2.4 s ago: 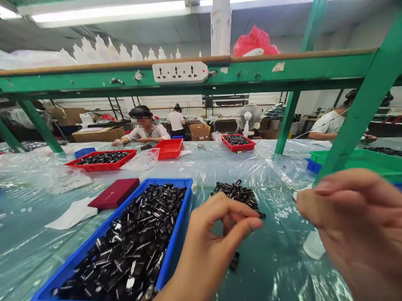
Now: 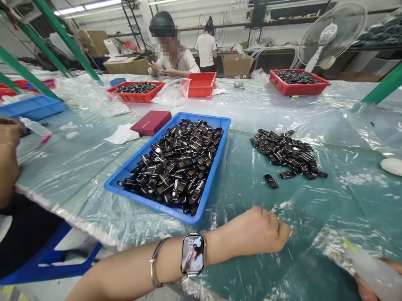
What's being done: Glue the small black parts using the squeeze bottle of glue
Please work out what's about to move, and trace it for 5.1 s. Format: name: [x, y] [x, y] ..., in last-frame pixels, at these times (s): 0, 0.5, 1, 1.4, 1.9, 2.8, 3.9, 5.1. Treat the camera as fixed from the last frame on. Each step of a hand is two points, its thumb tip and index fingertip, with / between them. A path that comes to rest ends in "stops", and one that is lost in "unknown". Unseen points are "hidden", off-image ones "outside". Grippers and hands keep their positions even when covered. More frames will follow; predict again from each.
translucent glue squeeze bottle with yellow nozzle: hidden [384, 276] [388, 272] [383, 271] [386, 275] [386, 280] [389, 281] [393, 249]
small black plastic part: hidden [275, 219] [268, 227] [273, 236] [279, 252] [277, 253] [281, 249] [253, 200]
left hand: [271, 223]/[269, 231] [291, 223]/[287, 218] [296, 229]/[306, 221] [297, 236]/[310, 229] [306, 250]/[317, 240] [301, 251]/[312, 238] [297, 235]/[319, 228] [276, 200]/[283, 193]

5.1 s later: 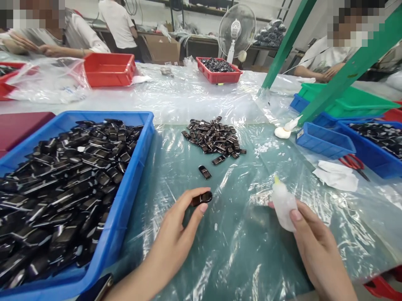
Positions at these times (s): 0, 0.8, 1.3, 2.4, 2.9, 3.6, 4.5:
translucent glue squeeze bottle with yellow nozzle: [285, 206] [272, 192] stops
small black plastic part: [202, 198] [206, 203] [220, 220] hidden hidden hidden hidden
left hand: [204, 204]/[210, 192] [207, 208]/[213, 198] [214, 223]/[226, 214] [171, 205]/[161, 169] [228, 206]/[222, 177] [217, 196]/[213, 168] [216, 197]/[212, 183]
right hand: [287, 209]/[277, 199] [230, 230]/[211, 228] [235, 221]/[231, 226] [269, 231]/[260, 233] [322, 205]/[312, 201] [334, 168]/[338, 174] outside

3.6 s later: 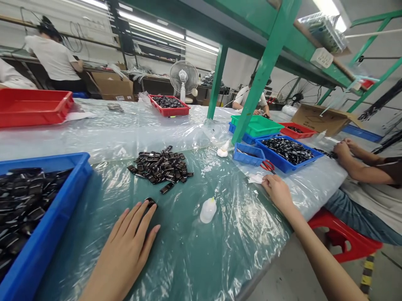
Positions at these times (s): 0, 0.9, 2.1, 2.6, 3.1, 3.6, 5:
small black plastic part: [150, 204] [156, 213] [158, 214] [160, 214] stops
left hand: [162, 232]/[159, 204] [160, 233]/[159, 219] [156, 235]/[158, 218] [163, 236]/[164, 212] [168, 238]/[168, 215] stops
right hand: [259, 178]/[264, 181] [273, 203]/[268, 214] [300, 215]/[281, 242] [289, 253]/[278, 257] [270, 262]/[263, 266] [262, 259]/[259, 261] [260, 271]/[260, 257]

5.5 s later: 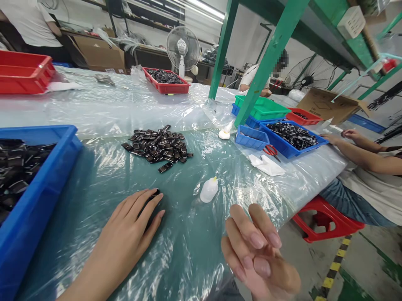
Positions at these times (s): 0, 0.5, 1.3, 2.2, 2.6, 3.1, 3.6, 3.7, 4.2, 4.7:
small black plastic part: [155, 195] [156, 195] [156, 195] [156, 195] [156, 194] [156, 195] [155, 195] [156, 195] [153, 199] [148, 201]
left hand: [164, 216]/[164, 195] [163, 216]/[164, 195] [164, 216]/[163, 199] [164, 215]/[163, 200] [164, 216]/[163, 199] [164, 215]/[163, 199] [164, 216]/[163, 200] [164, 215]/[162, 199] [165, 216]/[167, 196] [193, 299]/[214, 251]
right hand: [257, 273]/[266, 247] [255, 282]/[267, 252] [248, 272]/[264, 252] [237, 256]/[253, 243] [232, 247]/[250, 242] [240, 249]/[252, 244] [242, 241]/[252, 240] [242, 236]/[250, 236] [254, 223]/[250, 228] [247, 212]/[236, 238]

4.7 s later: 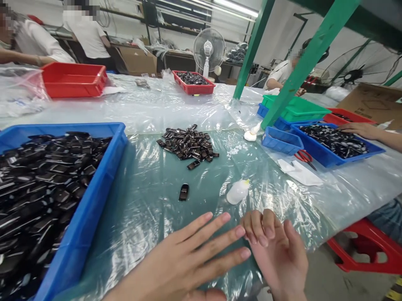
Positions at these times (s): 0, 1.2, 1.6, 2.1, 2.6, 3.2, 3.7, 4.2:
translucent glue squeeze bottle with yellow nozzle: [238, 191] [238, 191] [238, 191] [238, 191] [237, 200] [257, 210] hidden hidden
small black plastic part: [184, 192] [184, 192] [184, 192] [184, 192] [193, 197] [196, 208] hidden hidden
left hand: [225, 294]/[250, 252] [229, 288]/[260, 279] [228, 288]/[259, 282] [219, 266]/[240, 245] [181, 205]/[193, 196] [183, 220]/[197, 208] [198, 233]/[194, 243] [216, 239]/[202, 233]
right hand: [290, 218]/[273, 243] [240, 234]/[238, 236] [241, 236]/[242, 241] [250, 220]/[246, 219] [234, 203]/[238, 195] [253, 211]/[250, 199] unknown

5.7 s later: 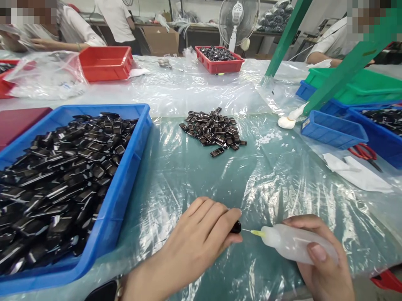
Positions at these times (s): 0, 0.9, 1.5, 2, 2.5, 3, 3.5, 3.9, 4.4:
translucent glue squeeze bottle with yellow nozzle: [299, 244] [304, 245] [300, 236] [298, 234] [300, 234] [303, 231] [303, 230] [304, 230] [306, 231]
small black plastic part: [235, 227] [242, 236] [237, 238] [236, 235] [236, 229] [242, 221] stops
left hand: [242, 233]/[240, 215] [251, 249]/[249, 228] [251, 256]/[253, 233] [251, 255]/[252, 232] [246, 241]/[246, 229] [233, 227]/[250, 211] stops
right hand: [304, 238]/[286, 226] [311, 253]/[293, 227] [303, 225]/[288, 222] [300, 223]/[287, 223] [299, 223]/[288, 221] [303, 220]/[291, 217] [305, 219]/[292, 219] [308, 222]/[294, 219] [333, 228]/[291, 218]

